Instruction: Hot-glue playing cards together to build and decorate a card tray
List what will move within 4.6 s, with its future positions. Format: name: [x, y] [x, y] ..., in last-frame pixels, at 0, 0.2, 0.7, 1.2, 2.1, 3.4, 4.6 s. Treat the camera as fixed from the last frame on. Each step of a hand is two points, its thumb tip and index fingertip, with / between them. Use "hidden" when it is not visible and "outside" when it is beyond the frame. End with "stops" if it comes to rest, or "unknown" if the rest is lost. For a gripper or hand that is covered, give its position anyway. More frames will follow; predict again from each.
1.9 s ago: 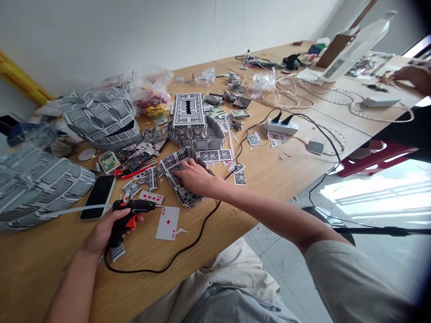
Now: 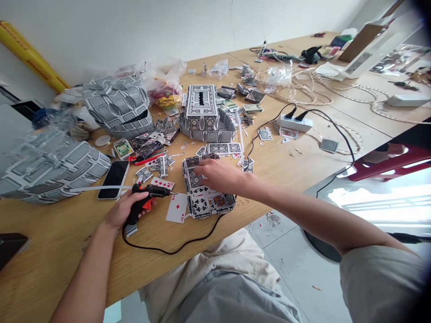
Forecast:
right hand: [201, 178]/[198, 177] [203, 183]/[199, 181] [203, 181]/[200, 183] [203, 183]/[199, 183] [204, 184]/[201, 187] [207, 180]/[197, 179] [204, 186]/[201, 189]

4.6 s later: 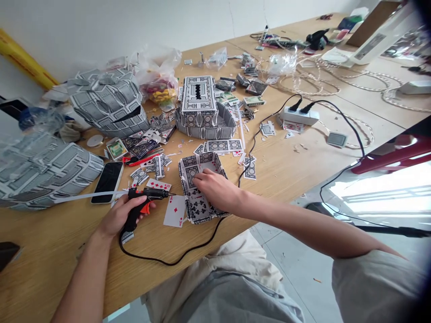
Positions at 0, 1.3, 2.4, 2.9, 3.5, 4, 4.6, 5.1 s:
black hot glue gun with orange trigger: [141, 198] [152, 204] [144, 207] [132, 204] [137, 178] [149, 175] [161, 171] [128, 186]
shallow playing-card tray: [205, 188] [196, 187] [201, 186] [203, 187] [202, 192] [196, 196] [205, 190] [206, 190]
left hand: [149, 196]/[152, 203] [153, 187]/[144, 194] [140, 212]/[126, 224] [140, 211]/[130, 214] [146, 186]/[141, 188] [154, 182]/[154, 186] [170, 180]/[158, 174] [130, 188]/[140, 193]
right hand: [203, 188]/[200, 191] [199, 188]/[198, 191] [203, 185]/[199, 186] [200, 177]/[198, 182] [194, 166]/[190, 170] [195, 178]/[190, 160] [210, 164]/[209, 167] [208, 157]/[204, 159]

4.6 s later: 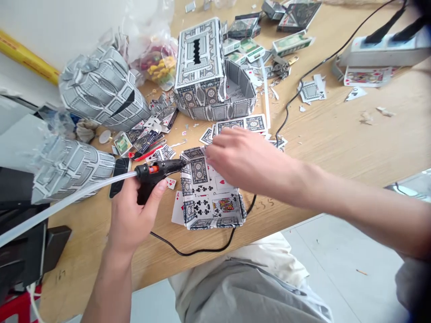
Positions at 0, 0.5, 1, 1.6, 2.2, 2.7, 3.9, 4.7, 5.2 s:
black hot glue gun with orange trigger: [154, 173] [119, 194] [128, 193] [122, 195] [113, 198] [106, 200] [111, 197] [139, 197] [147, 207]
left hand: [164, 183]/[154, 175] [119, 198]/[137, 198] [126, 192]/[142, 195] [124, 196]/[136, 202] [112, 197]/[124, 199] [106, 199]/[114, 201] [113, 198]/[119, 199] [144, 193]/[153, 195] [148, 206]/[148, 225]
right hand: [213, 159]/[214, 162] [208, 152]/[205, 153] [83, 158]/[87, 159] [139, 112]/[145, 110] [154, 120]/[146, 116] unknown

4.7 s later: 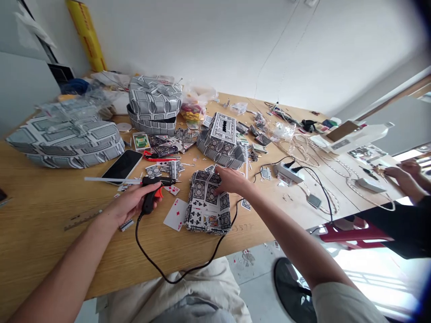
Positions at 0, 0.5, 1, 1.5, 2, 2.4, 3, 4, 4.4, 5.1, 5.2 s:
black hot glue gun with orange trigger: [152, 187] [148, 200] [156, 195] stops
left hand: [162, 185]/[160, 191] [152, 199]/[137, 219] [211, 204]/[216, 204] [211, 202]/[216, 198] [212, 204]/[217, 198] [212, 205]/[217, 200] [211, 204]/[216, 200] [202, 197]/[205, 191] [202, 196]/[207, 191] [197, 196]/[204, 193] [197, 196]/[203, 193]
right hand: [215, 194]/[215, 175] [213, 189]/[215, 180] [219, 170]/[208, 175] [218, 170]/[208, 176] [218, 170]/[207, 176] [217, 170]/[207, 176] [214, 181]/[207, 176] [215, 189]/[208, 180] stops

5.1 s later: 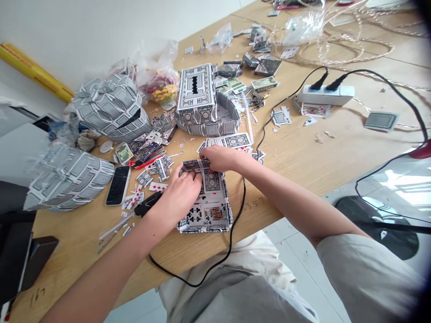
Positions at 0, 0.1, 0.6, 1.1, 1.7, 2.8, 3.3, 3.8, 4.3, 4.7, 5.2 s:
left hand: [191, 188]/[198, 181] [191, 188]/[198, 182] [193, 192]/[196, 180] [194, 192]/[196, 175] [195, 189]/[196, 175] [190, 187]/[202, 176] [189, 188]/[204, 177] [192, 191]/[201, 179] [193, 189]/[201, 180] [193, 189]/[202, 179] [202, 190]/[204, 186]
right hand: [212, 168]/[203, 162] [212, 168]/[203, 162] [213, 167]/[204, 162] [213, 168]/[204, 162] [213, 168]/[204, 163] [211, 170]/[204, 162] [210, 170]/[203, 162] [204, 177]/[202, 161] stops

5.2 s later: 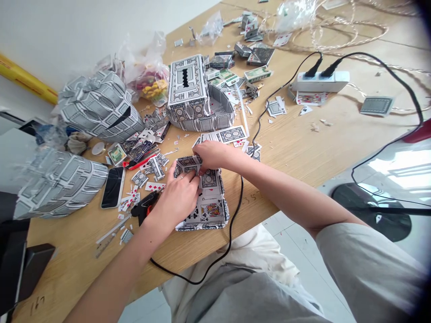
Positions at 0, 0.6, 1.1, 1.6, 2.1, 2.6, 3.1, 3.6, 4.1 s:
black hot glue gun with orange trigger: [142, 207] [142, 207] [142, 207] [142, 207] [142, 207] [142, 207] [143, 209] [109, 213] [140, 189]
left hand: [199, 187]/[201, 183] [198, 186]/[203, 178] [200, 186]/[200, 182] [201, 190]/[201, 181] [197, 192]/[202, 188] [190, 195]/[195, 189] [147, 220]/[140, 235] [117, 224]/[127, 224] [155, 195]/[153, 198]
right hand: [202, 174]/[198, 159] [205, 162]/[199, 158] [202, 166]/[199, 159] [202, 169]/[199, 159] [202, 172]/[199, 159] stops

